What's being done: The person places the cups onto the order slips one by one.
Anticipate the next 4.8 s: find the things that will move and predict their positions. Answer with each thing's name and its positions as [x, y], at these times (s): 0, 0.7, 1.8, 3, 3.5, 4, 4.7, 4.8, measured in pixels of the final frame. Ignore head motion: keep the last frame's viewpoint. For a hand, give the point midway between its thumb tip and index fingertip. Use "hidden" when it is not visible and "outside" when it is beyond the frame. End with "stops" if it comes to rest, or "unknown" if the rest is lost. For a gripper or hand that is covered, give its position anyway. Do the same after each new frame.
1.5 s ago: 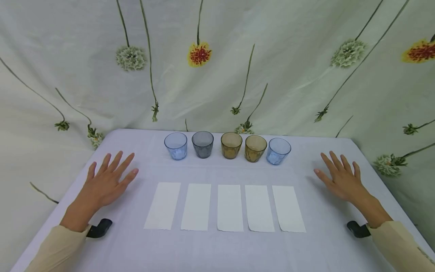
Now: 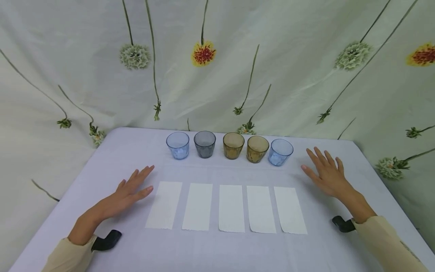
left hand: [145, 177] [148, 191] unknown

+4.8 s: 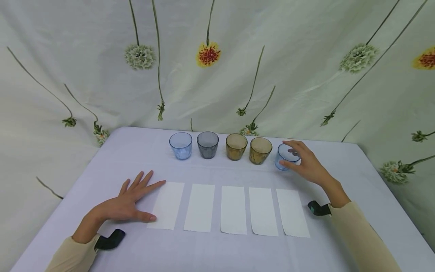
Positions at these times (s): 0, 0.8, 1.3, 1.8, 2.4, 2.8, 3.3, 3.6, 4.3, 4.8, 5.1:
light blue glass cup: [287, 156] [289, 164] [291, 170] [294, 177] [296, 186] [296, 193] [297, 197] [298, 200] stops
right hand: [273, 152] [275, 160] [277, 167] [278, 175] [279, 186] [278, 192] [279, 197] [281, 201] [282, 204] stops

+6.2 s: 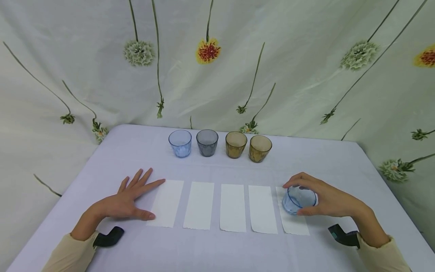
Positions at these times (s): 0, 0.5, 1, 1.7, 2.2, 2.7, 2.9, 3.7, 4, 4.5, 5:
right hand: [281, 200] [281, 200] [280, 198] [281, 194] [282, 188] [286, 183] [287, 176] [283, 157] [275, 150] [260, 140] [251, 143]

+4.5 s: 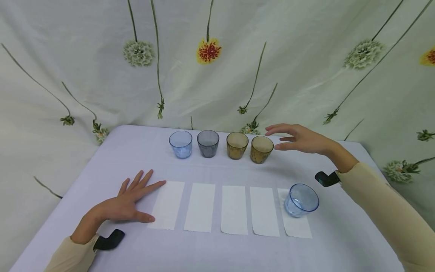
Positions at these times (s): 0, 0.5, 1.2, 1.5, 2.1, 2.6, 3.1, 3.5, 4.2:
right hand: [262, 141] [252, 144] [250, 145] [249, 146] [247, 147] [247, 147] [248, 147] [248, 149] [251, 152]

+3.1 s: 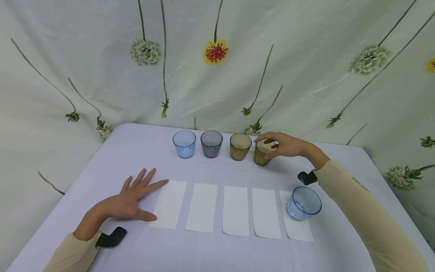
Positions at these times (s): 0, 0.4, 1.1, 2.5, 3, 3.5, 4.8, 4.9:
amber glass cup: [264, 153] [265, 153] [269, 156] [268, 179] [268, 187] [270, 195] [269, 201] [269, 201]
right hand: [251, 149] [252, 150] [255, 153] [254, 177] [255, 186] [256, 194] [255, 203] [255, 203]

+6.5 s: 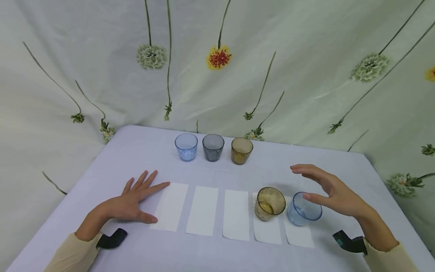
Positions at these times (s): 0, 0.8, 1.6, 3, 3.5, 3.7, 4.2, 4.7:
right hand: [289, 183] [302, 190] [307, 197] [300, 204] stops

